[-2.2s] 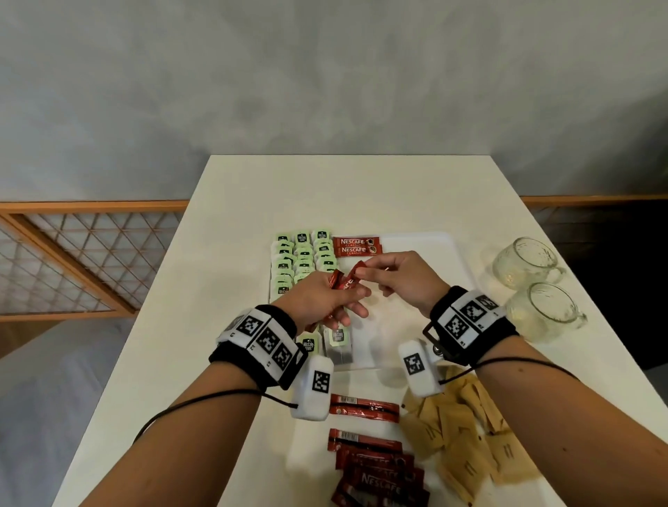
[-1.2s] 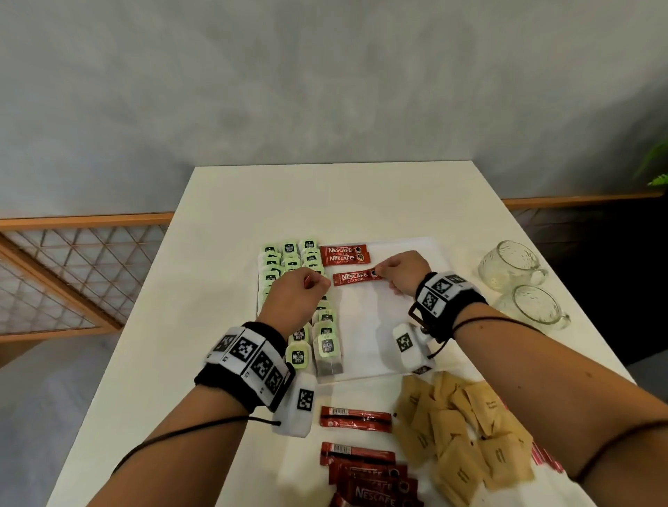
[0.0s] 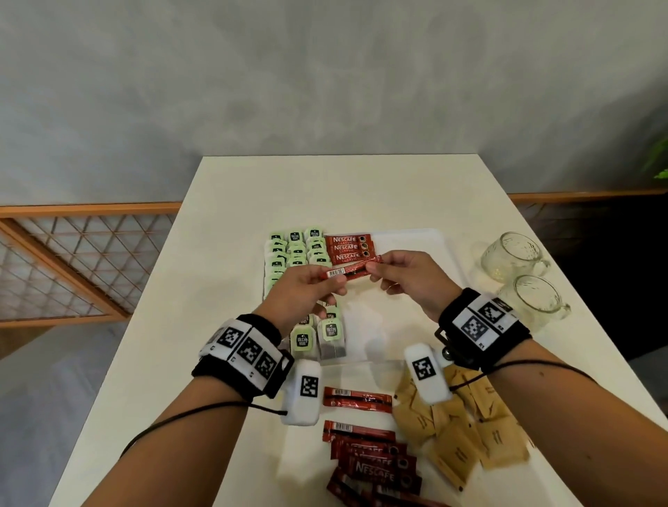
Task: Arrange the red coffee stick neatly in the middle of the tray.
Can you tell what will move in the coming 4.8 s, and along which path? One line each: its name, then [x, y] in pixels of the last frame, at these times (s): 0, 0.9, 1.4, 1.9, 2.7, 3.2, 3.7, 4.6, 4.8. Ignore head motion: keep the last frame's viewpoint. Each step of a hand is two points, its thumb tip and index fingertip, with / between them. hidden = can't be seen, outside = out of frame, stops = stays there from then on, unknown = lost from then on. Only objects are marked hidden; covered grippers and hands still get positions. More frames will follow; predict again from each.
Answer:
red Nescafe coffee stick: hidden hidden hidden hidden [374, 440] [380, 423] [360, 393] [379, 313] [381, 314]
red Nescafe coffee stick: hidden hidden hidden hidden hidden hidden [350, 356] [340, 302] [342, 302]
left hand: [345, 279]/[345, 279] [332, 274]/[327, 256] [326, 271]/[325, 261] [341, 323]/[345, 313] [372, 462]/[364, 415] [364, 429]/[364, 401] [341, 377]/[333, 367] [357, 309]/[352, 319] [358, 314]/[351, 311]
right hand: [368, 264]/[370, 269] [382, 262]/[380, 264] [371, 261]/[379, 263] [364, 305]/[374, 298] [375, 470]/[373, 429] [378, 432]/[379, 400] [367, 415]/[373, 385] [378, 324]/[382, 305] [362, 329]/[371, 299]

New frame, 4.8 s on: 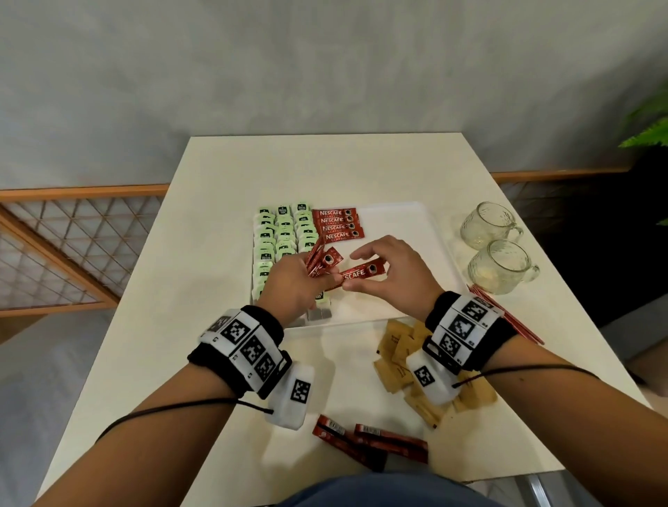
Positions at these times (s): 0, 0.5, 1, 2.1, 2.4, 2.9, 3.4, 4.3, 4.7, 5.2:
red Nescafe coffee stick: [361, 272] [349, 269] [348, 248] hidden hidden [340, 239] stops
red Nescafe coffee stick: [326, 262] [321, 257] [309, 237] [330, 243] [336, 244] [358, 254] [345, 250] stops
red Nescafe coffee stick: [317, 257] [314, 252] [306, 237] [312, 239] [306, 242] [295, 233] [297, 270] [339, 266] [340, 262] [358, 269]
red Nescafe coffee stick: [314, 255] [311, 249] [303, 234] [307, 237] [301, 235] [290, 227] [296, 240] [314, 249] [310, 249] [306, 239]
red Nescafe coffee stick: [312, 253] [309, 248] [302, 235] [304, 236] [298, 233] [289, 226] [293, 234] [310, 248] [306, 248] [302, 238]
left hand: [340, 273]/[334, 271] [330, 264]/[326, 263] [312, 242]/[314, 249] [337, 253]/[333, 252] [329, 256]/[327, 249] [314, 241]/[310, 246] [309, 257]/[318, 257] [332, 257]/[331, 262] [322, 257]/[325, 267] [304, 254]/[298, 259]
right hand: [344, 285]/[353, 260] [365, 267]/[363, 261] [362, 245]/[371, 237] [340, 238]/[341, 243] [355, 233]/[352, 232] [378, 248]/[380, 251] [357, 241]/[372, 241] [351, 267]/[344, 256] [356, 258]/[352, 258] [374, 267]/[381, 266]

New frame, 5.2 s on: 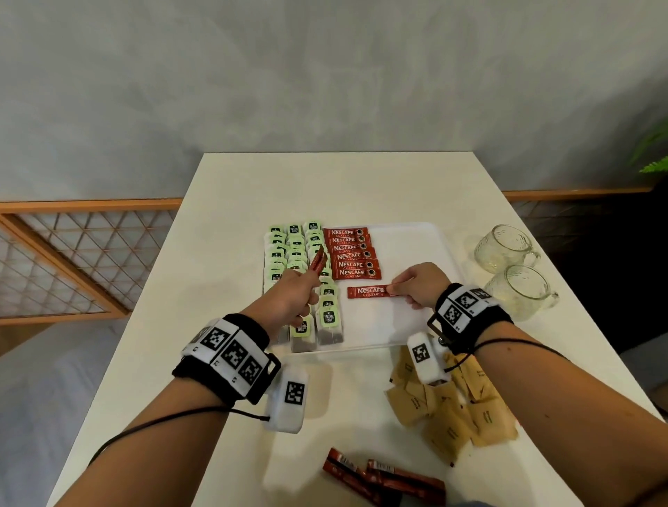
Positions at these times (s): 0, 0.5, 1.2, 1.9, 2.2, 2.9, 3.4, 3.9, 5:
red Nescafe coffee stick: [371, 292] [359, 280] stops
red Nescafe coffee stick: [319, 263] [326, 278] [346, 281] [375, 288] [367, 297] [362, 291] stops
red Nescafe coffee stick: [315, 261] [311, 267] [318, 271] [309, 252] [318, 249] [331, 276] [351, 283] [357, 267] [356, 270]
left hand: [317, 278]/[310, 282] [326, 283]/[325, 289] [343, 285]/[330, 296] [316, 257]/[306, 258] [311, 265]/[309, 267] [328, 280]/[321, 281] [334, 286]/[334, 287] [330, 266]/[333, 267] [312, 277]/[314, 276]
right hand: [386, 291]/[394, 289] [371, 277]/[391, 283] [362, 273]/[360, 268] [399, 284]/[398, 283] [385, 295]/[393, 300] [364, 248]/[371, 274] [365, 281]/[362, 270] [379, 263]/[376, 264] [376, 295]/[392, 298]

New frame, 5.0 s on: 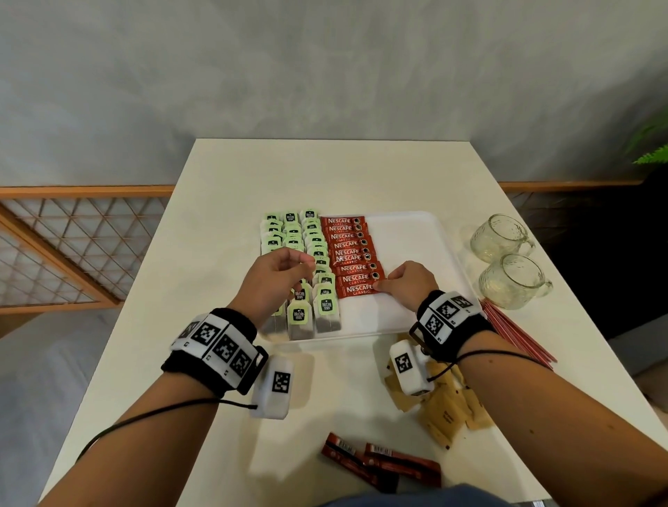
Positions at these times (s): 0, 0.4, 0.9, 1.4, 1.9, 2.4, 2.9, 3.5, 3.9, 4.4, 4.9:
red Nescafe coffee stick: [403, 462] [403, 462] [403, 462] [403, 450] [364, 335] [366, 292] [362, 279] [365, 303] stops
red Nescafe coffee stick: [359, 462] [359, 462] [359, 462] [372, 456] [340, 328] [328, 288] [314, 280] [301, 288] [310, 301] [345, 295] [350, 307]
left hand: [311, 264]/[313, 264] [311, 265]/[313, 263] [360, 401]/[359, 388] [370, 462]/[368, 421] [343, 339]/[338, 348] [354, 298]/[343, 305] [338, 284]/[329, 291] [313, 284]/[317, 285] [315, 302]/[322, 293] [351, 311]/[346, 302] [340, 317]/[333, 290]
right hand: [374, 283]/[390, 287] [373, 281]/[390, 280] [375, 422]/[381, 397] [389, 460]/[389, 435] [373, 352]/[379, 345] [364, 311]/[378, 297] [386, 281]/[380, 280] [374, 301]/[396, 304] [373, 296]/[389, 292] [354, 288]/[349, 286] [366, 311]/[359, 289]

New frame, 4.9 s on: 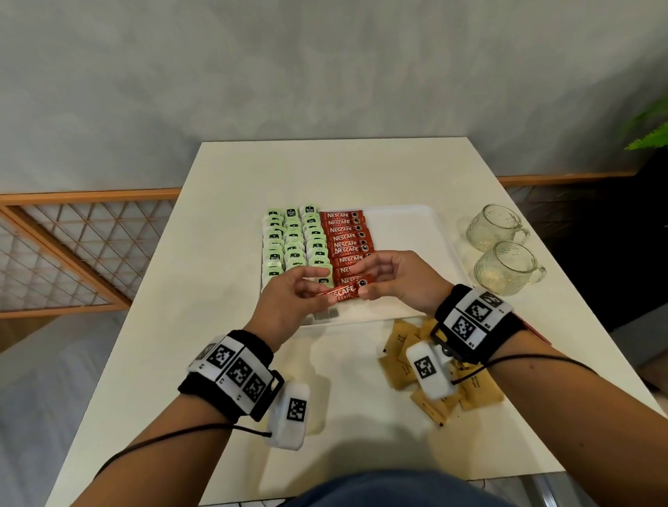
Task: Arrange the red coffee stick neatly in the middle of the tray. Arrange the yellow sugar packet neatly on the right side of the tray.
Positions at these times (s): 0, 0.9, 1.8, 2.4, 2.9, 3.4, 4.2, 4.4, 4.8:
red Nescafe coffee stick: [344, 291] [368, 302] stops
bunch of yellow sugar packets: [409, 361] [409, 361] [409, 361] [409, 361] [436, 372] [464, 370] [418, 304] [399, 282] [408, 276]
yellow sugar packet: hidden hidden hidden hidden hidden hidden [450, 281] [432, 267] [417, 258]
yellow sugar packet: hidden hidden hidden [434, 399] [429, 391] [437, 365] [392, 342] stops
left hand: [335, 300]/[328, 276] [309, 274]/[308, 267] [300, 277]/[300, 271] [375, 332]/[372, 317] [400, 378]/[387, 354] [427, 386]/[410, 367] [396, 311]/[397, 304] [382, 275]/[383, 272] [402, 277]/[400, 269]
right hand: [360, 295]/[354, 275] [383, 301]/[392, 297] [378, 261]/[385, 271] [400, 290]/[403, 283] [434, 397]/[419, 344] [446, 365]/[436, 350] [435, 286]/[433, 283] [418, 270]/[415, 271] [404, 261]/[400, 254]

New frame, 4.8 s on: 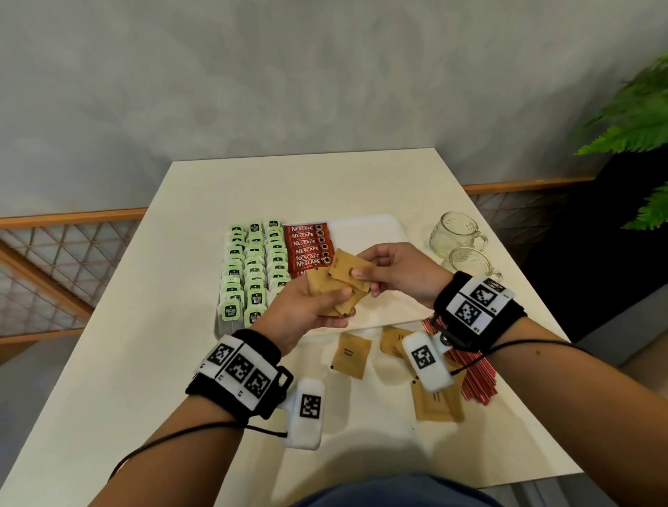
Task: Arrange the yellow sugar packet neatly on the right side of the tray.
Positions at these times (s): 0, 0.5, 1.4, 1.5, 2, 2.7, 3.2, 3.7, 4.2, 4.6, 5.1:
bunch of yellow sugar packets: [330, 290] [317, 280] [305, 239] [301, 235] [297, 230] [300, 240] [313, 243] [310, 240] [322, 247] [311, 231] [296, 238]
yellow sugar packet: [352, 270] [351, 277] [321, 236] [320, 232] [340, 228] [334, 217] stops
yellow sugar packet: hidden hidden hidden hidden hidden [317, 246] [339, 240] [336, 237] [349, 252] [336, 242] [365, 228]
left hand: [350, 290]/[352, 281] [334, 279]/[338, 273] [323, 245]/[315, 235] [320, 240]/[314, 231] [308, 234]/[301, 223] [312, 240]/[305, 236] [325, 233]/[327, 236] [324, 238]/[318, 236] [344, 250]/[338, 246] [325, 239]/[318, 228] [308, 245]/[304, 237]
right hand: [355, 273]/[354, 266] [353, 280]/[356, 271] [333, 245]/[337, 246] [332, 241]/[334, 245] [346, 236]/[357, 245] [325, 217]/[330, 231] [347, 245]/[352, 243] [342, 244]/[346, 240] [345, 241]/[337, 239] [345, 243]/[351, 234] [367, 223]/[373, 222]

